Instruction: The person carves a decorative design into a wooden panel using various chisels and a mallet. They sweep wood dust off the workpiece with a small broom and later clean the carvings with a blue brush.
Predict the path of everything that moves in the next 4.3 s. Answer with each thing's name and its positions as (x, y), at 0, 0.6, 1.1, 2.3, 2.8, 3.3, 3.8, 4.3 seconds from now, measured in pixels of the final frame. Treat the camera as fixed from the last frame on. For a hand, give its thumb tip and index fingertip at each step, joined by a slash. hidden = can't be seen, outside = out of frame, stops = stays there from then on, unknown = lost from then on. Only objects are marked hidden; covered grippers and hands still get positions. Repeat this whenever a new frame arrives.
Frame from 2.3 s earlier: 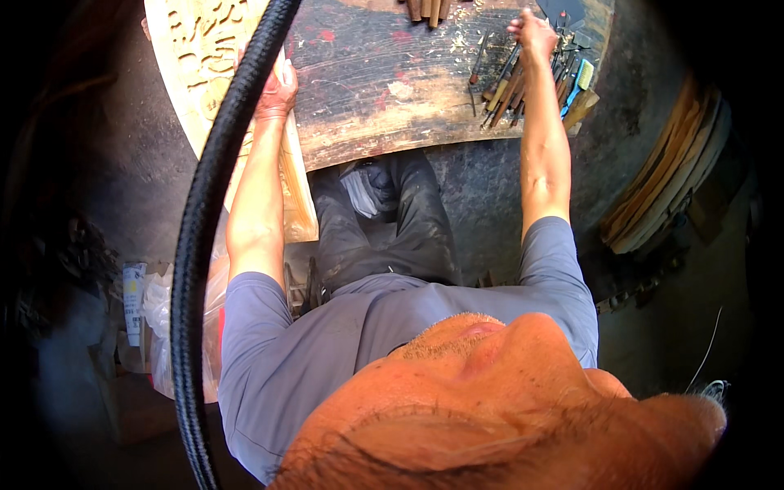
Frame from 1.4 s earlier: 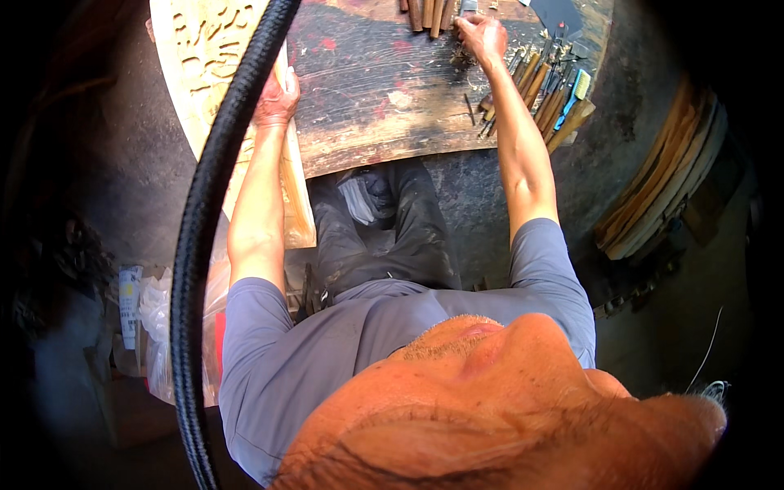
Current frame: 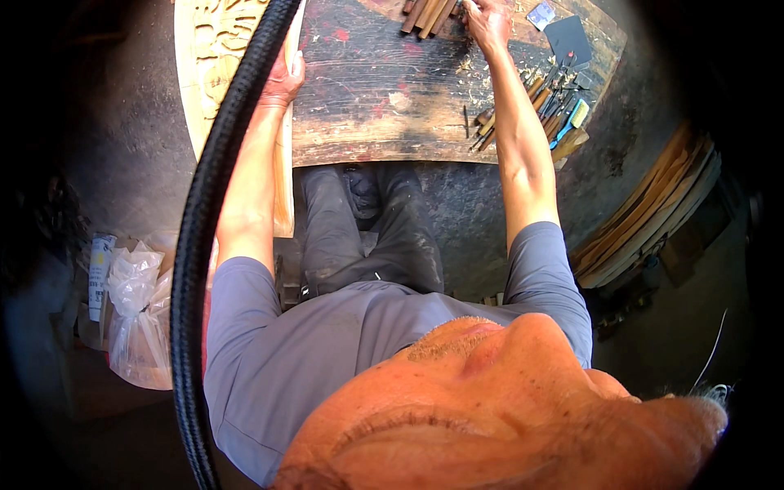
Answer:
long chisel with dark brown handle: hidden hidden (511, 107) outside outside outside (486, 7) (486, 7)
carving knife with yellow handle: (494, 121) (494, 121) (484, 113) (480, 35) (473, 31) (483, 38) (516, 38) (484, 26)
right hand: (458, 4)/(459, 5) (505, 119)/(510, 119) (491, 107)/(506, 114) (476, 8)/(483, 10) outside/(481, 6) (492, 10)/(506, 15) (506, 11)/(518, 24) outside/(499, 3)

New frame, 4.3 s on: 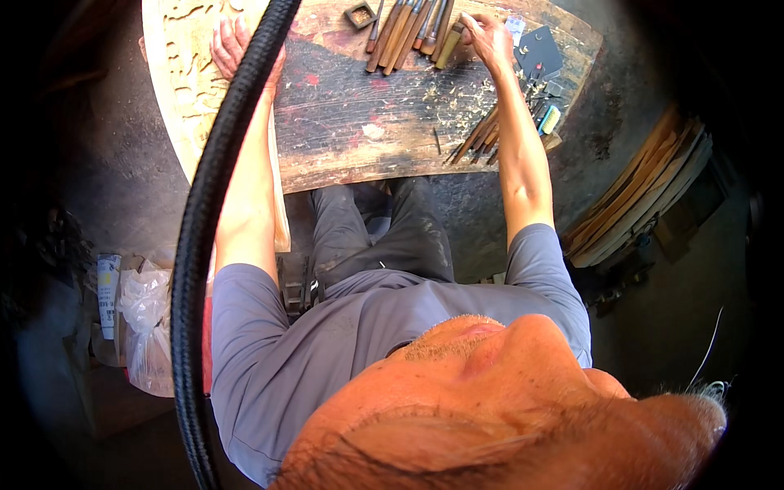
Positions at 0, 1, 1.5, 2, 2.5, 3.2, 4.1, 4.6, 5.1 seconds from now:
chisel with light orange handle: hidden (507, 114) (507, 114) (504, 118) (492, 104) (501, 85) (478, 98) (482, 79) (476, 36)
small grey metal blade: hidden (529, 53) (551, 55) stops
right hand: (467, 19)/(469, 20) (526, 42)/(541, 41) (538, 79)/(548, 83) (483, 128)/(491, 136) (503, 105)/(503, 98) (504, 95)/(506, 82) (487, 111)/(514, 101) (481, 77)/(496, 71) (473, 28)/(483, 29)

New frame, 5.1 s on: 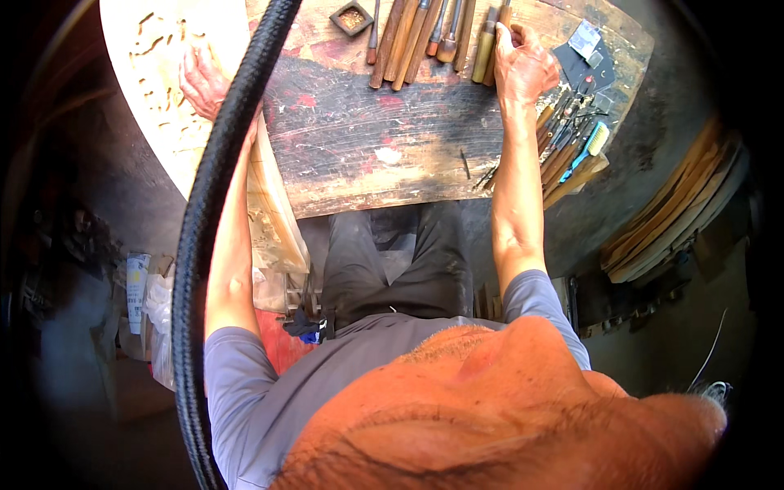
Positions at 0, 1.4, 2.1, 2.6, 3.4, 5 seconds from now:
chisel with light orange handle: (500, 37) (490, 61) stops
chisel with brown handle: hidden (566, 156) (509, 64) (498, 68) stops
slim chisel with tan handle: (500, 168) (500, 168) (500, 168) (500, 168) (510, 79) (502, 74)
chisel with dark wooden handle: hidden (527, 159) (527, 159) (527, 159) (527, 159) (519, 140)
right hand: (497, 25)/(510, 27) (549, 154)/(555, 155) (522, 65)/(500, 40) (522, 149)/(527, 150) (513, 45)/(522, 48) (512, 134)/(520, 143)

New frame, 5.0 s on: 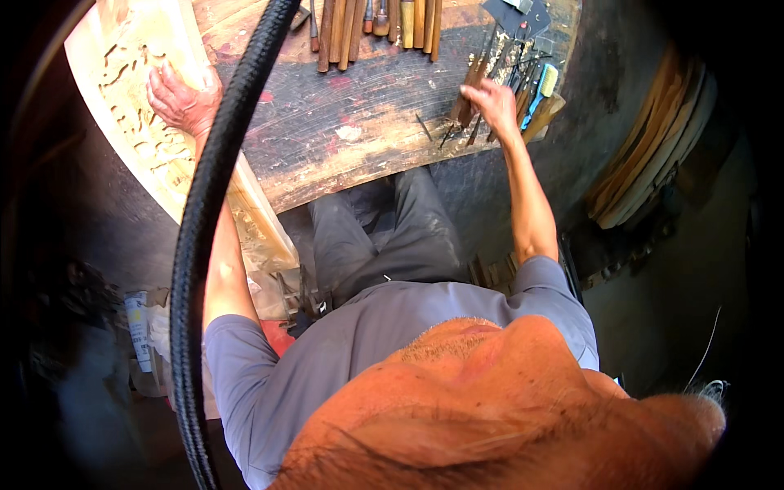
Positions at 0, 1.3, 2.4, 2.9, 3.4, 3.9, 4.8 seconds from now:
chisel with dark wooden handle: (467, 92) (436, 35) stops
chisel with reddish-brown handle: (477, 98) (446, 34) stops
chisel with dark reddish handle: hidden (468, 122) (457, 34) stops
thin black carving tool: hidden hidden (510, 75) (505, 60) (496, 46) (482, 27) (466, 26)
left hand: (206, 67)/(168, 61) (206, 68)/(168, 63) (205, 66)/(167, 64) (207, 65)/(168, 63) (207, 66)/(168, 64) (213, 65)/(174, 63) (266, 40)/(219, 23)
right hand: (461, 90)/(471, 98) (469, 115)/(476, 118) (505, 100)/(510, 102) (501, 89)/(509, 85) (503, 99)/(513, 87) (486, 26)/(477, 17) (508, 114)/(522, 114)

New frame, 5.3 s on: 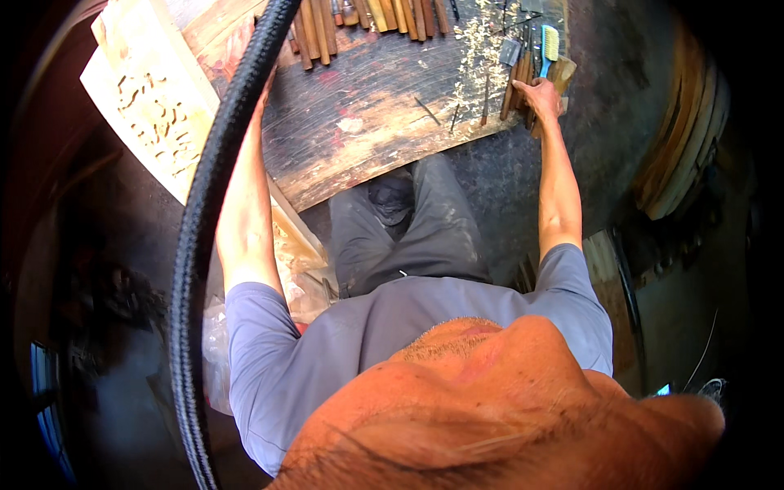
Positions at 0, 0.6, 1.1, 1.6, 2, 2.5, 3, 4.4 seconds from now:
bunch of wooden-handled chisels: (517, 86) (507, 94) (507, 100) (407, 78) (275, 78) (275, 65) (287, 60) (298, 74)
left hand: (278, 33)/(259, 12) (260, 70)/(235, 48) (262, 68)/(235, 50) (277, 107)/(263, 87) (285, 114)/(263, 85) (289, 113)/(273, 83) (288, 111)/(272, 82) (267, 109)/(253, 87)
right hand: (517, 85)/(535, 93) (502, 84)/(521, 89) (504, 89)/(518, 96) (407, 88)/(417, 85) (279, 70)/(302, 60) (282, 52)/(306, 42) (296, 44)/(316, 40) (483, 105)/(490, 106)

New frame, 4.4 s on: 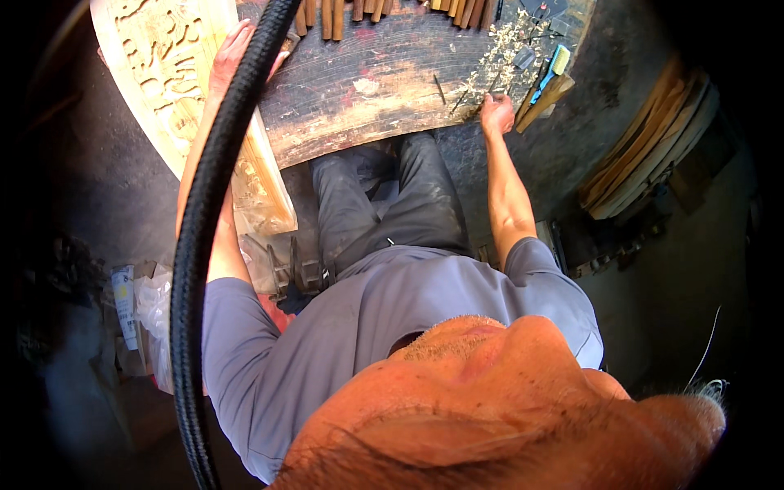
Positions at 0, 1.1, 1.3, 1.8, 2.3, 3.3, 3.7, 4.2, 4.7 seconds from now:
thin brown carving bit: (491, 91) (512, 15) hidden hidden hidden hidden hidden hidden hidden
short dark metal rod: (439, 89) (439, 89) (439, 89) (439, 89) (439, 89) (434, 89) (456, 89) hidden hidden
right hand: (484, 93)/(489, 95) (508, 14)/(514, 17) (490, 71)/(492, 73) (463, 105)/(464, 107) (462, 101)/(464, 105) (430, 93)/(439, 95) (457, 83)/(463, 83) outside/(525, 8) (544, 14)/(559, 20)

